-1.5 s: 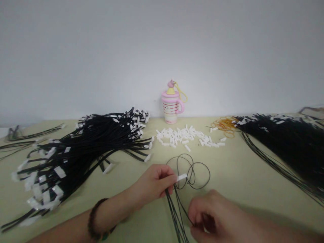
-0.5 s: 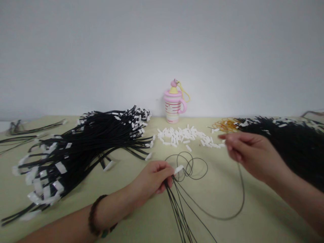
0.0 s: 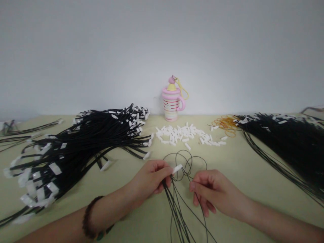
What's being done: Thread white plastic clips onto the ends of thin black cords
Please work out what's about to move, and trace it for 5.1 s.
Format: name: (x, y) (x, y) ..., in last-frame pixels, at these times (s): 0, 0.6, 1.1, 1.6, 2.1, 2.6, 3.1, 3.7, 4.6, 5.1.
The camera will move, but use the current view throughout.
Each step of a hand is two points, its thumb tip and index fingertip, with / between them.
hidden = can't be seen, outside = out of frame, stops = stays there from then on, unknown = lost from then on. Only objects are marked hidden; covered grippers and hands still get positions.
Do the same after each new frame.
black cord bundle with white clips: (178, 173) (180, 176) (181, 178) (183, 181) (184, 182) (164, 159) (185, 215) (179, 174) (178, 172) (177, 172)
left hand: (175, 168)/(172, 178) (177, 171)/(174, 183) (179, 174)/(176, 185) (181, 177)/(176, 188) (181, 178)/(177, 188) (160, 151)/(155, 159) (170, 201)/(164, 204) (176, 170)/(172, 179) (174, 168)/(171, 177) (173, 168)/(171, 176)
right hand: (188, 186)/(195, 199) (191, 187)/(195, 198) (193, 187)/(196, 198) (196, 192)/(194, 199) (195, 194)/(194, 200) (198, 179)/(198, 182) (201, 183)/(190, 185) (196, 221)/(187, 218) (198, 242)/(187, 236) (239, 124)/(230, 122)

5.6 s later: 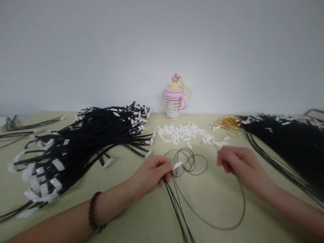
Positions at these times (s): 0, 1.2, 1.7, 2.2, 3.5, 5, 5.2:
black cord bundle with white clips: (178, 169) (183, 173) (183, 174) (183, 175) (185, 179) (183, 177) (182, 177)
left hand: (174, 165)/(173, 174) (179, 170)/(177, 179) (180, 170)/(176, 180) (180, 171)/(177, 181) (181, 177)/(179, 186) (180, 173)/(175, 181) (180, 174)/(175, 182)
right hand: (219, 154)/(220, 167) (195, 188)/(197, 202) (192, 189)/(203, 199) (193, 187)/(198, 198) (197, 192)/(197, 198) (198, 228)/(186, 228) (211, 178)/(203, 178)

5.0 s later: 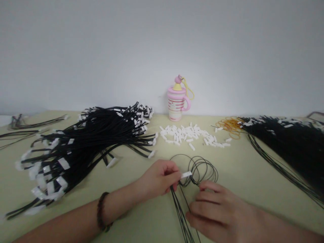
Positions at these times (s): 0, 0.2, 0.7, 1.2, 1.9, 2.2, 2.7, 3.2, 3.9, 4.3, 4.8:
black cord bundle with white clips: (187, 178) (185, 177) (184, 171) (182, 169) (183, 169) (183, 170) (186, 176) (191, 185) (184, 171) (190, 202) (188, 173)
left hand: (183, 174)/(179, 182) (183, 174)/(178, 183) (179, 167)/(176, 176) (178, 164)/(176, 174) (178, 164)/(178, 173) (178, 164)/(176, 173) (182, 174)/(179, 181) (187, 185)/(183, 194) (179, 167)/(176, 175) (177, 189)/(171, 191) (184, 169)/(181, 177)
right hand: (202, 228)/(190, 229) (215, 180)/(207, 180) (251, 123)/(248, 122) (202, 172)/(205, 179) (202, 189)/(212, 201) (203, 190)/(212, 201) (201, 197)/(206, 203) (201, 195)/(194, 192) (203, 195)/(200, 197) (202, 186)/(195, 184) (206, 174)/(201, 164)

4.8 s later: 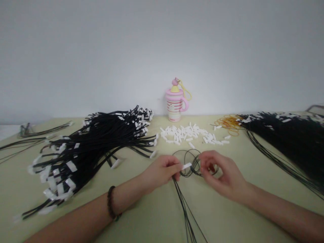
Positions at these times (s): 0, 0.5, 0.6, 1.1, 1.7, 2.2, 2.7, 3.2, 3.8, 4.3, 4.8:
black cord bundle with white clips: (188, 169) (185, 166) (184, 167) (185, 170) (185, 168) (185, 168) (186, 168) (188, 173) (185, 165) (183, 165) (180, 164)
left hand: (184, 166)/(182, 174) (180, 164)/(180, 172) (179, 165)/(180, 173) (182, 168)/(181, 176) (182, 167)/(179, 175) (182, 167)/(179, 177) (180, 168)/(179, 177) (182, 170)/(180, 179) (180, 163)/(178, 172) (180, 163)/(178, 173) (175, 160)/(175, 169)
right hand: (204, 170)/(200, 160) (181, 186)/(187, 194) (182, 185)/(188, 195) (187, 186)/(192, 201) (183, 195)/(184, 195) (188, 191)/(185, 191) (184, 193)/(184, 190) (185, 201)/(186, 208) (225, 147)/(215, 158) (227, 143)/(219, 141) (199, 190)/(204, 198)

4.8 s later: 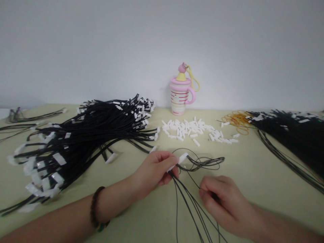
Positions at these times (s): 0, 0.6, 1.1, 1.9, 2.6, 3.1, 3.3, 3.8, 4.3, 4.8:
black cord bundle with white clips: (185, 164) (187, 167) (187, 168) (186, 166) (186, 166) (185, 165) (185, 164) (184, 163) (189, 168) (195, 172)
left hand: (179, 159)/(178, 169) (181, 162)/(179, 173) (182, 162)/(179, 173) (182, 160)/(181, 172) (182, 161)/(183, 171) (182, 160)/(181, 170) (180, 160)/(181, 169) (180, 160)/(181, 167) (185, 166)/(185, 174) (191, 177)/(191, 186)
right hand: (205, 196)/(211, 206) (204, 193)/(211, 204) (203, 191)/(212, 208) (205, 191)/(212, 208) (205, 189)/(211, 208) (202, 184)/(209, 204) (203, 180)/(209, 199) (204, 172)/(211, 185) (198, 184)/(203, 196) (197, 190)/(191, 192)

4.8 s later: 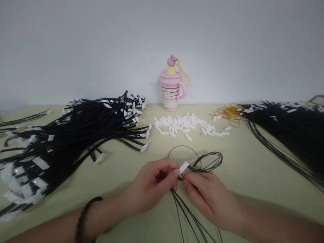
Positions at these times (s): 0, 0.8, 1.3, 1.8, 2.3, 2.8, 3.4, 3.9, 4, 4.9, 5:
black cord bundle with white clips: (185, 167) (186, 191) (179, 174) (182, 170) (182, 170) (182, 166) (181, 171) stops
left hand: (180, 173)/(181, 181) (161, 190)/(168, 196) (177, 173)/(175, 185) (177, 169)/(176, 179) (177, 170)/(176, 180) (177, 170)/(174, 181) (177, 170)/(174, 180) (177, 170)/(175, 179) stops
right hand: (187, 185)/(181, 187) (193, 177)/(187, 179) (186, 180)/(180, 169) (178, 191)/(181, 201) (178, 190)/(180, 198) (186, 194)/(178, 190) (190, 195)/(188, 198) (193, 203)/(188, 201) (194, 203)/(185, 205) (193, 217)/(188, 219) (194, 217)/(187, 218)

